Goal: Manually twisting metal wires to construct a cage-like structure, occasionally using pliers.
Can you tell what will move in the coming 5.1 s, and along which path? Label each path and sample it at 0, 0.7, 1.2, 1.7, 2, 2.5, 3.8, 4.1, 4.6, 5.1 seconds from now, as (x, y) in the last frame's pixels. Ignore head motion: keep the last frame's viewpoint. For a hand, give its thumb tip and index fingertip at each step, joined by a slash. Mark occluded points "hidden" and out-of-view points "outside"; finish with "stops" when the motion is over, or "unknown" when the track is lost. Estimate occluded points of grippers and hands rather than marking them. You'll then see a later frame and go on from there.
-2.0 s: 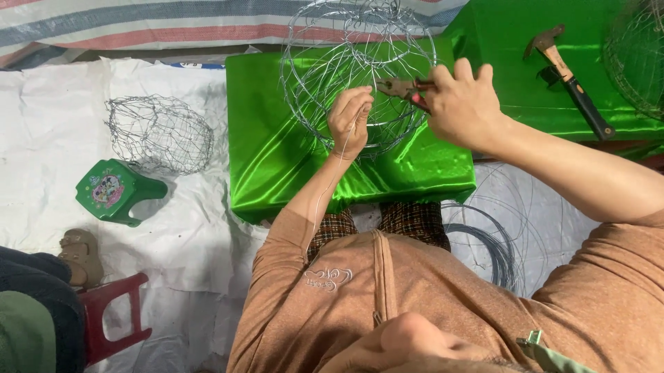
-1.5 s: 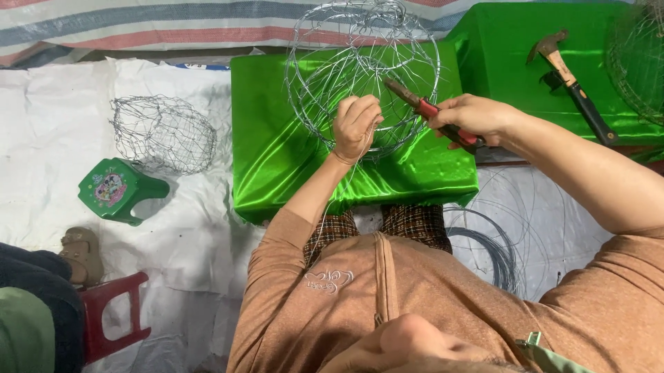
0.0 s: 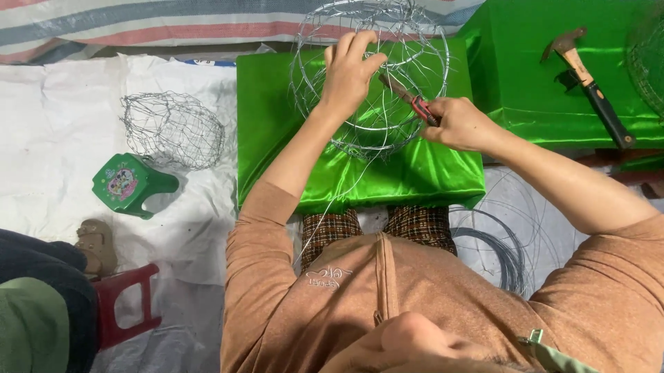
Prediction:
red-handled pliers: (417, 105) (415, 116) (430, 119) (434, 111) (431, 103) (431, 98) (432, 78) (426, 83) (427, 103) (432, 98)
left hand: (366, 63)/(386, 59) (396, 75)/(378, 66) (392, 109)/(378, 84) (385, 71)/(389, 79) (382, 78)/(385, 88) (382, 81)/(385, 89) (383, 85)/(389, 88) (385, 86)/(392, 85) (389, 87)/(392, 88) (387, 88)/(392, 91)
right hand: (421, 133)/(438, 130) (420, 144)/(423, 139) (440, 145)/(430, 132) (444, 133)/(424, 120) (445, 124)/(425, 115) (447, 115)/(435, 116) (431, 89)/(445, 94) (432, 88)/(450, 93) (439, 119)/(433, 118) (435, 110)/(431, 112)

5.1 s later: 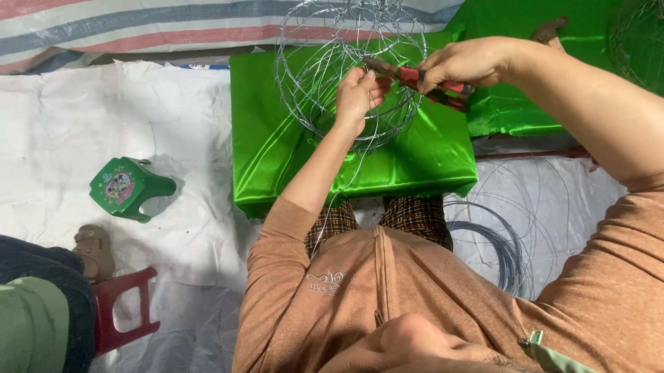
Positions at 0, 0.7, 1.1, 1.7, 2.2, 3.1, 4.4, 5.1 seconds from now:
red-handled pliers: (415, 80) (405, 72) (388, 87) (407, 73) (395, 73) (405, 83) (442, 122) (456, 157)
left hand: (373, 74)/(377, 77) (371, 75)/(378, 76) (369, 73)/(375, 75) (373, 78)/(381, 73) (367, 77)/(375, 86) (363, 82)/(373, 80) (366, 53)/(366, 42) (360, 41)/(373, 35)
right hand: (418, 90)/(415, 94) (419, 73)/(441, 85) (416, 96)/(412, 101) (411, 82)/(425, 89) (422, 85)/(415, 88) (430, 93)/(420, 96) (430, 138)/(435, 140) (382, 94)/(384, 93)

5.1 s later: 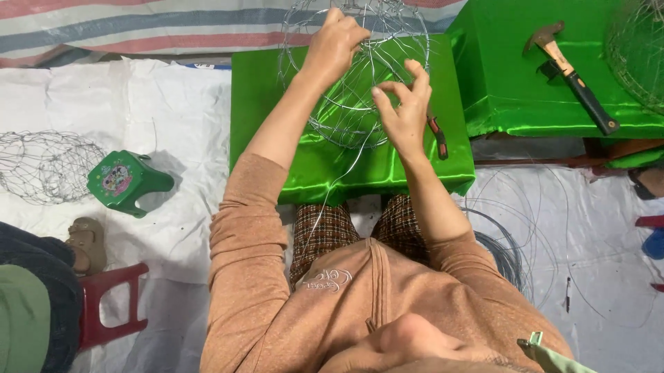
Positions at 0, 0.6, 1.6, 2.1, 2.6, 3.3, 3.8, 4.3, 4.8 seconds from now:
long silver wire strand: (355, 161) (353, 150) (346, 149) (359, 137) (357, 130) (330, 151) (297, 107) (319, 143) (336, 155)
left hand: (356, 40)/(368, 34) (358, 40)/(374, 38) (350, 73)/(354, 63) (363, 87)/(363, 98) (371, 89)/(367, 94) (364, 103)/(364, 91) (344, 86)/(345, 60) (352, 92)/(361, 85) (354, 106)/(366, 95)
right hand: (375, 90)/(377, 90) (375, 104)/(370, 92) (350, 118)/(360, 99) (388, 76)/(376, 48) (396, 67)/(377, 37) (363, 67)/(378, 46) (355, 60)/(374, 41) (362, 54)/(365, 33) (361, 56)/(366, 31)

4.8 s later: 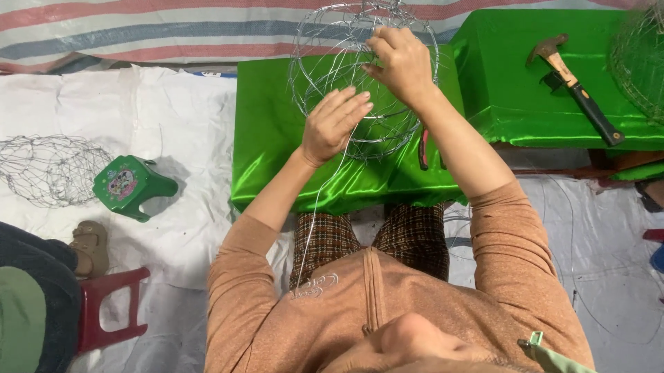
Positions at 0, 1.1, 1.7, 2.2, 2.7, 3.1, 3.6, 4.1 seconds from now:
long silver wire strand: (340, 162) (359, 142) (365, 128) (350, 122) (354, 122) (362, 150) (357, 133) (367, 162)
left hand: (358, 113)/(370, 103) (348, 102)/(365, 91) (375, 107)/(367, 93) (369, 93)/(362, 83) (369, 85)/(369, 79) (378, 81)/(373, 81) (367, 80)/(372, 82) (366, 77)/(374, 80)
right hand: (366, 65)/(371, 40) (352, 64)/(371, 45) (361, 62)/(369, 43) (360, 51)/(367, 38) (365, 104)/(368, 98) (365, 141)/(382, 126) (353, 132)/(346, 133) (370, 184)/(363, 174)

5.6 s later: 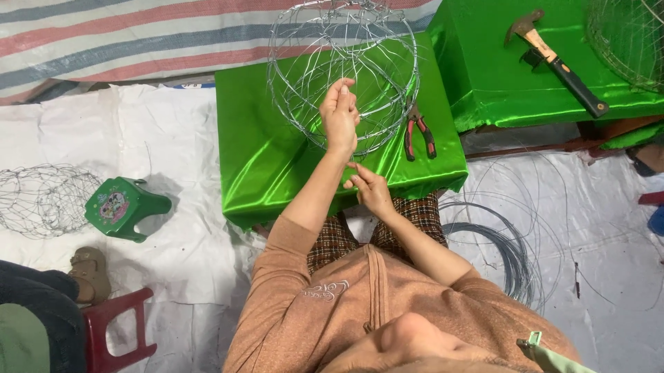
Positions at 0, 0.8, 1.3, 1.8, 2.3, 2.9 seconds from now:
round silver wire cage frame: (343, 76) (337, 80) (334, 79) (333, 79) (333, 75) (329, 76)
long silver wire strand: (351, 159) (345, 172) (351, 137) (333, 99) (343, 98) (333, 126)
left hand: (343, 90)/(355, 81) (322, 108)/(325, 92) (335, 126)/(341, 115) (333, 129)/(337, 121) (346, 128)/(348, 110) (328, 148)/(335, 142)
right hand: (352, 176)/(348, 161) (352, 205)/(345, 200) (353, 138)/(358, 139) (336, 64)/(331, 75) (345, 80)/(335, 73) (333, 124)/(338, 81)

